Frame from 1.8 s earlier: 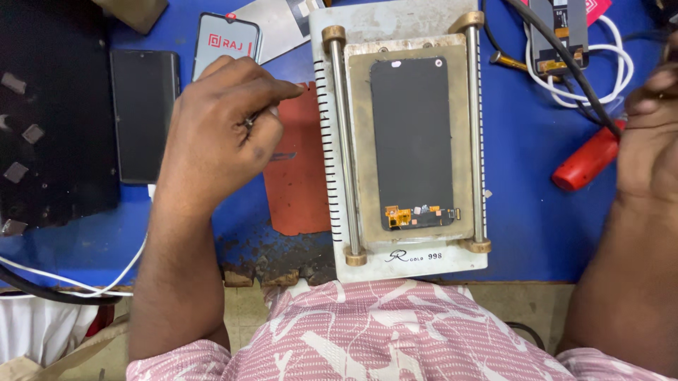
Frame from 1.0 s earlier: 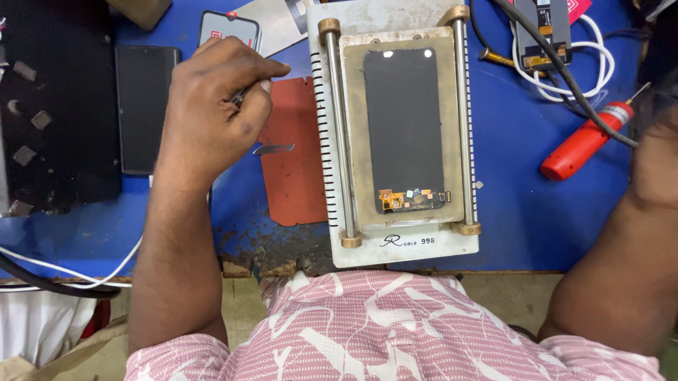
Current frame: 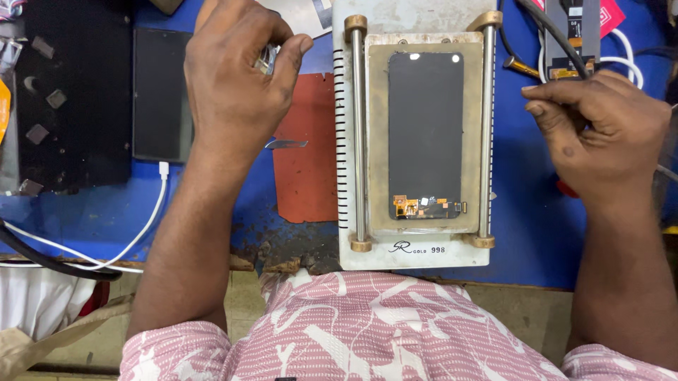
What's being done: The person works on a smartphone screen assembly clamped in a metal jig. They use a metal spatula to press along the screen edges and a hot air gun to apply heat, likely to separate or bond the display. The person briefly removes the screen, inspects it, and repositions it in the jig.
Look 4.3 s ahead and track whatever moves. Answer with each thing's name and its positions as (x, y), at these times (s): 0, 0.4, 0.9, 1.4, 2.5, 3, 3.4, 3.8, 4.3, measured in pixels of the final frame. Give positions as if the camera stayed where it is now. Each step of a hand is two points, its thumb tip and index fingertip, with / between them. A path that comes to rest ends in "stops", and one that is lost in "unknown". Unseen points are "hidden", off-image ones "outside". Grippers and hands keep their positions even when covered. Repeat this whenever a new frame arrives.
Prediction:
small metal hand tool: (267, 58) (267, 54) (256, 53) (252, 52) (237, 47) (219, 43) (246, 53) (292, 72) (310, 78)
left hand: (302, 41)/(283, 47) (300, 33)/(280, 46) (292, 32)/(272, 41) (289, 30)/(268, 44) (269, 30)/(252, 42) (251, 25)/(234, 36) (280, 32)/(265, 42) (318, 56)/(317, 55) (328, 72)/(338, 56)
right hand: (532, 101)/(538, 92) (530, 96)/(539, 88) (527, 93)/(533, 89) (524, 93)/(533, 89) (528, 92)/(528, 87) (503, 97)/(509, 89) (507, 119)/(503, 116) (516, 170)/(509, 162) (528, 201)/(526, 191)

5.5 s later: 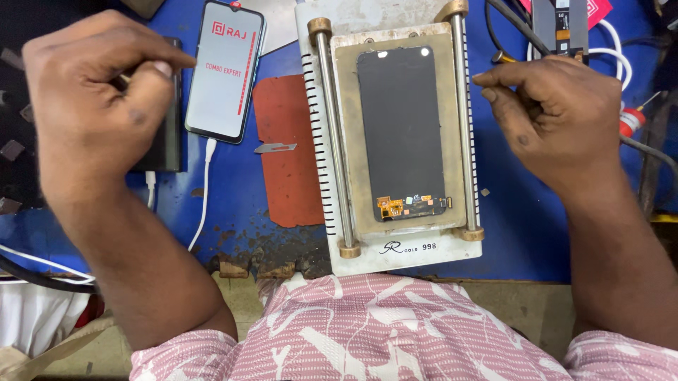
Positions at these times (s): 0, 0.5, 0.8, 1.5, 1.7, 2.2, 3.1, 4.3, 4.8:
small metal hand tool: (124, 80) (139, 71) (229, 87) (279, 88) (270, 88) (228, 91) (102, 118) (218, 88) (275, 97)
left hand: (150, 67)/(176, 59) (145, 78)/(178, 56) (239, 83)/(260, 67) (288, 88)/(314, 61) (282, 87)/(309, 61) (240, 95)/(268, 75) (141, 120)/(172, 112) (237, 89)/(256, 77) (299, 88)/(309, 68)
right hand: (492, 86)/(491, 79) (493, 91)/(489, 90) (524, 142)/(514, 135) (561, 165)/(559, 156) (569, 146)/(563, 139) (554, 108)/(550, 104) (491, 63)/(489, 60) (502, 123)/(493, 121) (514, 158)/(506, 155)

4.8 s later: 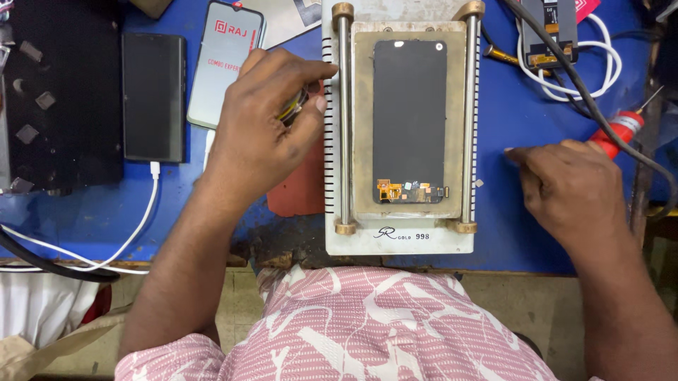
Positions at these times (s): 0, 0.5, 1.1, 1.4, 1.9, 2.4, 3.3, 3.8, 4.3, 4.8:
white screen separator jig with display on it: (406, 119) (406, 119) (406, 119) (406, 119) (406, 119) (402, 118) (415, 120) (420, 115) stops
small metal hand tool: (293, 106) (280, 122) (258, 152) (242, 162) (272, 168) (282, 161) (296, 159) (257, 140) (226, 139) (223, 141)
left hand: (316, 97)/(325, 79) (297, 111)/(327, 81) (274, 141)/(293, 109) (257, 149)/(277, 119) (303, 155)/(299, 111) (306, 149)/(318, 108) (319, 145)/(333, 105) (285, 123)/(299, 90) (254, 119)/(275, 89) (250, 122)/(270, 96)
right hand: (523, 161)/(515, 158) (533, 136)/(521, 131) (540, 104)/(533, 104) (547, 89)/(536, 83) (488, 135)/(486, 111) (479, 169)/(468, 142) (486, 180)/(477, 157) (546, 145)/(544, 130) outside/(671, 83) (526, 59)/(543, 59)

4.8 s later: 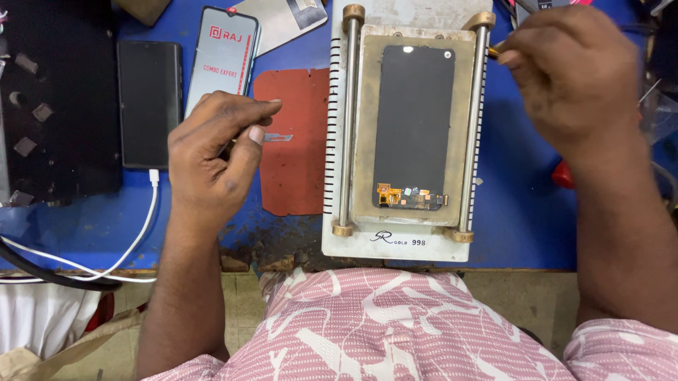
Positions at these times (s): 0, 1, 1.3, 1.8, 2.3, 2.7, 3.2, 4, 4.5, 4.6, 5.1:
small metal hand tool: (228, 149) (255, 147) (275, 143) (312, 132) (321, 131) hidden hidden hidden hidden hidden hidden
left hand: (253, 130)/(271, 105) (276, 132)/(293, 108) (295, 127)/(315, 108) (333, 118)/(348, 90) (341, 118)/(359, 85) (315, 136)/(341, 94) (289, 164)/(315, 121) (258, 194)/(280, 159) (272, 179)/(294, 148) (274, 171)/(296, 142) (274, 161)/(301, 129)
right hand: (514, 61)/(530, 59) (527, 46)/(535, 55) (539, 51)/(545, 57) (561, 57)/(568, 68) (581, 59)/(591, 64) (561, 62)/(573, 59) (545, 63)/(548, 60) (512, 65)/(496, 62) (512, 80)/(511, 90) (510, 81)/(514, 95) (549, 89)/(530, 91)

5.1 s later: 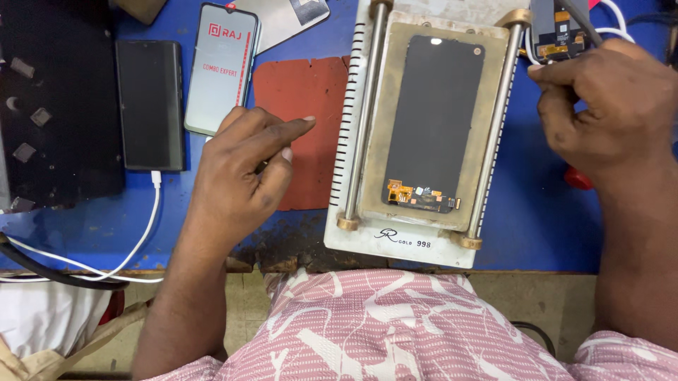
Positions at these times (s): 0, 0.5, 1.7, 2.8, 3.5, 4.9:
small metal hand tool: hidden hidden (247, 34) (220, 20) (169, 5) (226, 79)
left hand: (278, 156)/(305, 122) (273, 154)/(300, 121) (270, 18)/(260, 20) (250, 10)/(235, 11) outside (256, 57)/(243, 69)
right hand: (564, 81)/(543, 82) (572, 81)/(556, 82) (631, 65)/(631, 56) (559, 75)/(546, 65) (511, 62)/(514, 61) (512, 92)/(519, 68)

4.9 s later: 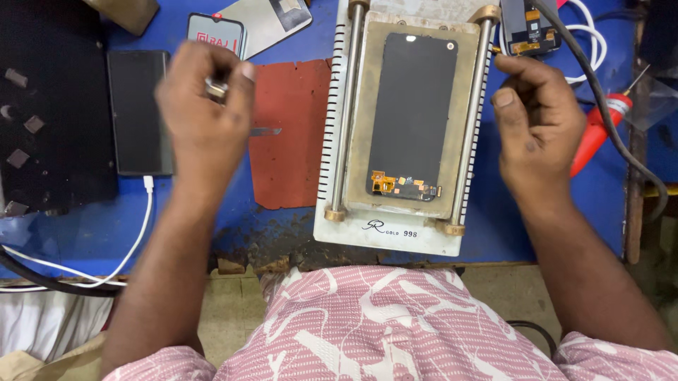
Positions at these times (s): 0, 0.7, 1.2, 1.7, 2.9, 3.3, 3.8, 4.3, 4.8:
white screen separator jig with display on it: (408, 113) (398, 123) (404, 135) (397, 138) stops
small metal hand tool: (216, 90) (290, 142) (297, 152) (166, 111) (223, 84) (274, 80) (304, 93) (286, 85) (272, 83)
left hand: (245, 67)/(232, 79) (310, 122)/(307, 125) (318, 136)/(316, 134) (206, 77)/(194, 85) (256, 61)/(253, 65) (310, 57)/(302, 58) (317, 90)/(328, 66) (302, 76)/(315, 65) (289, 79)/(302, 47)
right hand: (497, 93)/(502, 69) (476, 89)/(471, 69) (483, 98)/(478, 79) (498, 85)/(501, 76) (524, 152)/(507, 140) (534, 198)/(519, 182) (558, 231)/(543, 214) (591, 183)/(585, 175) (594, 162)/(586, 153)

